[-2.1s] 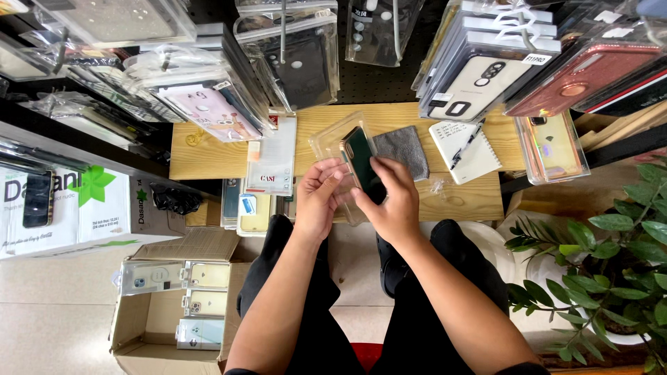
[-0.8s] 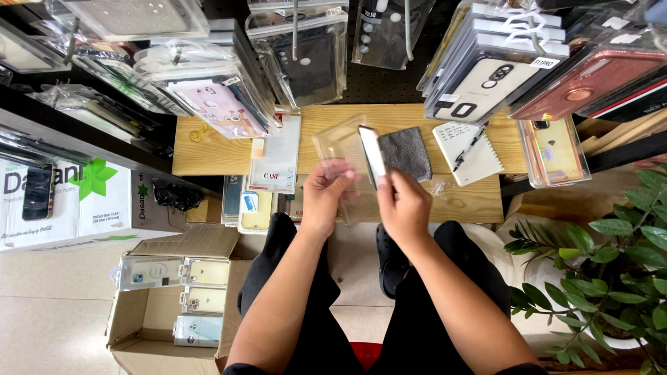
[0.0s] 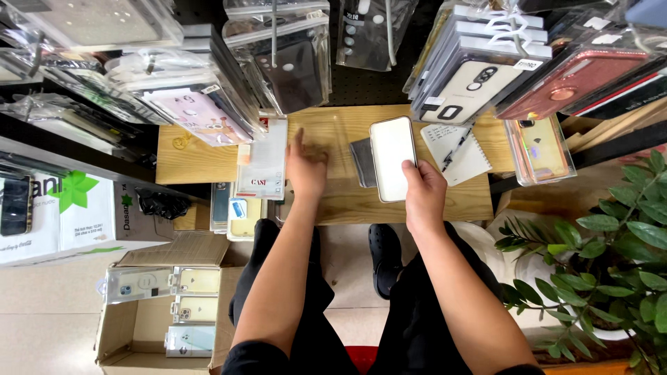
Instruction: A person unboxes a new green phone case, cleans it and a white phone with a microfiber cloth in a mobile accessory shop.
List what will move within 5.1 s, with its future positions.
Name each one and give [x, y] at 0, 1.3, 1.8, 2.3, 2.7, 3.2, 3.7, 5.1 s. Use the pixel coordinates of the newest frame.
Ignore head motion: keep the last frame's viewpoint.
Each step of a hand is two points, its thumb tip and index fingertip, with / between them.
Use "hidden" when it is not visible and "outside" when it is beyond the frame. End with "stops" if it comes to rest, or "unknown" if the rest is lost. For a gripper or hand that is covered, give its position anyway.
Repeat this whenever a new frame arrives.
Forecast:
dark green phone case: [394, 158] [361, 170] [363, 169] [354, 168] [349, 171] [306, 165] [295, 169] [314, 169]
white phone-shaped insert: [394, 157] [364, 169] [368, 168] [360, 160] [354, 167] [354, 161] [324, 154] [327, 147]
grey microfiber cloth: [365, 162] [365, 162] [365, 162] [365, 162] [365, 162] [365, 162] [365, 162] [384, 162]
left hand: [321, 156]/[300, 130] [358, 177]/[356, 166] [360, 180]/[358, 169] [353, 175]/[345, 165] [362, 177]/[341, 153] [320, 163]/[294, 146] [307, 165]/[284, 154] [315, 166]/[304, 137]
right hand: [406, 164]/[406, 171] [352, 197]/[370, 152] [357, 197]/[370, 151] [371, 176]/[364, 169] [367, 181]/[363, 183] [370, 162]/[366, 163] [332, 172]/[343, 153] [391, 166]/[403, 174]

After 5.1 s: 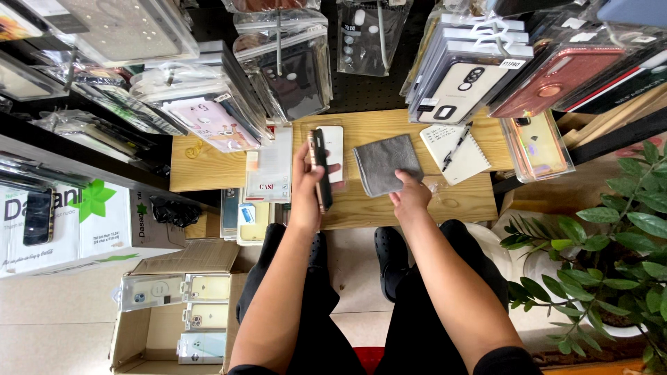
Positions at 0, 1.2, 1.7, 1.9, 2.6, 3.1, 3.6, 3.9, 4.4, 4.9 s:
dark green phone case: [321, 171] [334, 204] [332, 196] [344, 200] [329, 196] [320, 194] [339, 202] [348, 206] [345, 208] [359, 219]
grey microfiber cloth: [388, 165] [349, 189] [397, 199] [401, 187] [351, 218] [388, 196] [368, 197] [368, 198] [376, 213] [374, 185]
left hand: [322, 167]/[311, 141] [311, 197]/[339, 188] [306, 188]/[320, 158] [325, 194]/[332, 161] [304, 188]/[320, 160] [299, 186]/[307, 160] [328, 196]/[336, 167] [338, 196]/[349, 169] [350, 211]/[347, 179] [343, 198]/[351, 170]
right hand: [395, 169]/[407, 176] [337, 227]/[326, 211] [416, 192]/[405, 197] [407, 192]/[403, 185] [343, 237]/[333, 233] [394, 172]/[386, 172] [362, 212]/[365, 200] [357, 212]/[357, 201] [364, 194]/[373, 196] [364, 190]/[370, 181]

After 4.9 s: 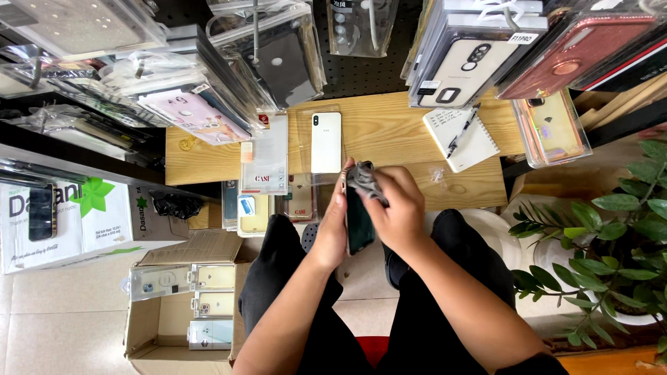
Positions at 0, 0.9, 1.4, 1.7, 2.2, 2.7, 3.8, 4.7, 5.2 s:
dark green phone case: [355, 214] [347, 205] [358, 208] [361, 214] [364, 213] [355, 215] [340, 204] stops
grey microfiber cloth: [365, 182] [355, 196] [371, 189] [366, 193] [381, 186] [356, 203] [349, 201] [348, 212] [358, 203]
left hand: [337, 192]/[347, 162] [324, 193]/[339, 160] [344, 199]/[350, 163] [345, 196]/[355, 169] [346, 204]/[352, 169] [333, 193]/[353, 167] [318, 191]/[331, 157] [317, 192]/[331, 159] [322, 189]/[340, 158]
right hand: [360, 184]/[365, 174] [364, 191]/[355, 185] [364, 184]/[368, 187] [360, 184]/[359, 185] [370, 178]/[378, 187] [356, 201]/[348, 193] [354, 202]/[346, 194] [348, 210]/[342, 204] [356, 196]/[353, 195]

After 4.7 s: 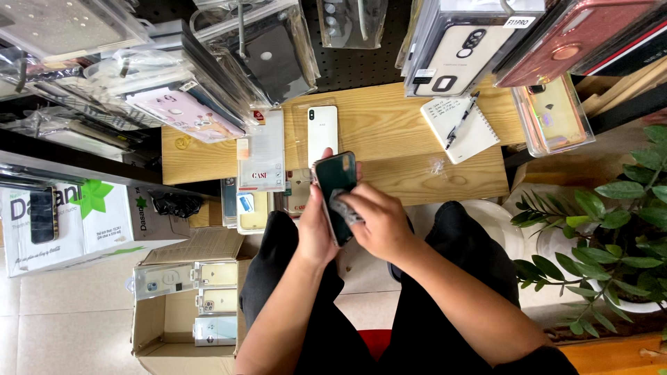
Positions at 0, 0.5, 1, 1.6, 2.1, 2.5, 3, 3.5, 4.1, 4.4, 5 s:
dark green phone case: [337, 197] [341, 199] [358, 208] [339, 207] [326, 199] [316, 195] [319, 199] [312, 197] [320, 210] [318, 209] [315, 208]
grey microfiber cloth: [345, 207] [355, 198] [367, 188] [336, 220] [326, 245] [340, 233] [336, 236] [333, 236] [335, 247] [331, 254] [336, 227]
left hand: [313, 188]/[328, 154] [318, 185]/[336, 153] [339, 195]/[343, 161] [311, 187]/[336, 158] [295, 180]/[318, 149] [286, 179]/[304, 146] [293, 194]/[305, 154] [282, 199]/[292, 154] [293, 226]/[303, 177] [293, 230]/[305, 186] [289, 225]/[297, 177]
right hand: [345, 205]/[339, 200] [353, 191]/[350, 190] [356, 184]/[357, 176] [338, 221]/[323, 218] [336, 245]/[319, 242] [350, 232]/[336, 229] [346, 231]/[334, 230] [339, 230]/[331, 230] [338, 239]/[327, 242] [336, 246]/[321, 247] [343, 223]/[332, 225]

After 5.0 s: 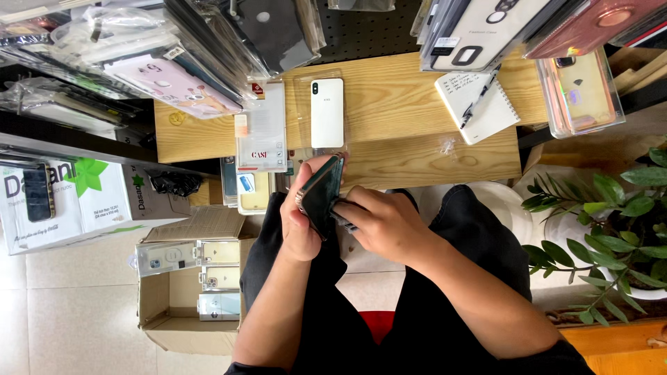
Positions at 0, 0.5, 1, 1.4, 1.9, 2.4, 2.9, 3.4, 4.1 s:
dark green phone case: [320, 195] [300, 182] [288, 177] [280, 188] [278, 177] [285, 173] [292, 172] [297, 173] [291, 169]
grey microfiber cloth: [342, 214] [353, 208] [359, 198] [374, 248] [364, 253] [396, 254] [398, 252] [390, 247] [408, 186]
left hand: [291, 213]/[300, 160] [263, 191]/[268, 139] [248, 187]/[244, 138] [240, 213]/[227, 161] [229, 180]/[230, 142] [238, 170]/[247, 132] [246, 167]/[257, 128] [252, 165]/[267, 127] [247, 160]/[260, 125]
right hand: [349, 210]/[338, 212] [347, 205]/[338, 203] [352, 198]/[346, 195] [342, 214]/[331, 203] [331, 214]/[325, 211] [380, 209]/[368, 207] [382, 225]/[377, 216] [371, 221]/[370, 210] [399, 168]/[397, 169]

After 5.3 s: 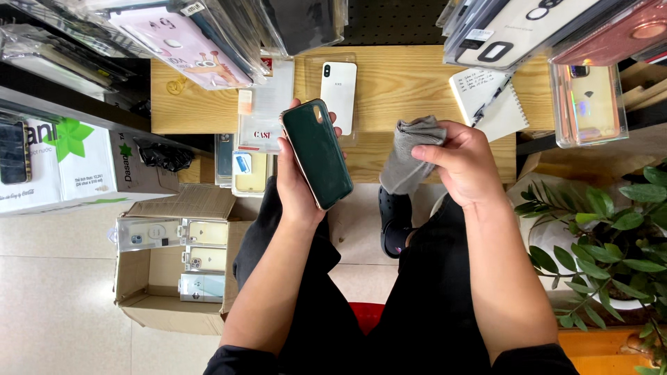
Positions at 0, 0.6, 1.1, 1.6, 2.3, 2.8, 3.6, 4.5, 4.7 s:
dark green phone case: [317, 154] [364, 186] [334, 159] [372, 181] [345, 173] [370, 172] [356, 173] [351, 172] [348, 165]
grey microfiber cloth: [411, 154] [375, 153] [347, 195] [383, 160] [365, 190] [385, 199] [384, 178] [385, 191] [385, 176]
left hand: [281, 137]/[296, 103] [340, 161]/[359, 124] [300, 150]/[317, 108] [359, 184]/[361, 133] [328, 196]/[322, 132] [369, 199]/[358, 142] [338, 179]/[336, 129] [345, 161]/[339, 116] [372, 163]/[321, 115]
right hand: [411, 154]/[417, 130] [374, 158]/[375, 155] [349, 199]/[334, 203] [378, 153]/[381, 142] [363, 189]/[363, 189] [377, 165]/[377, 171] [382, 169]/[386, 169] [377, 173]/[369, 168] [377, 169]/[376, 169]

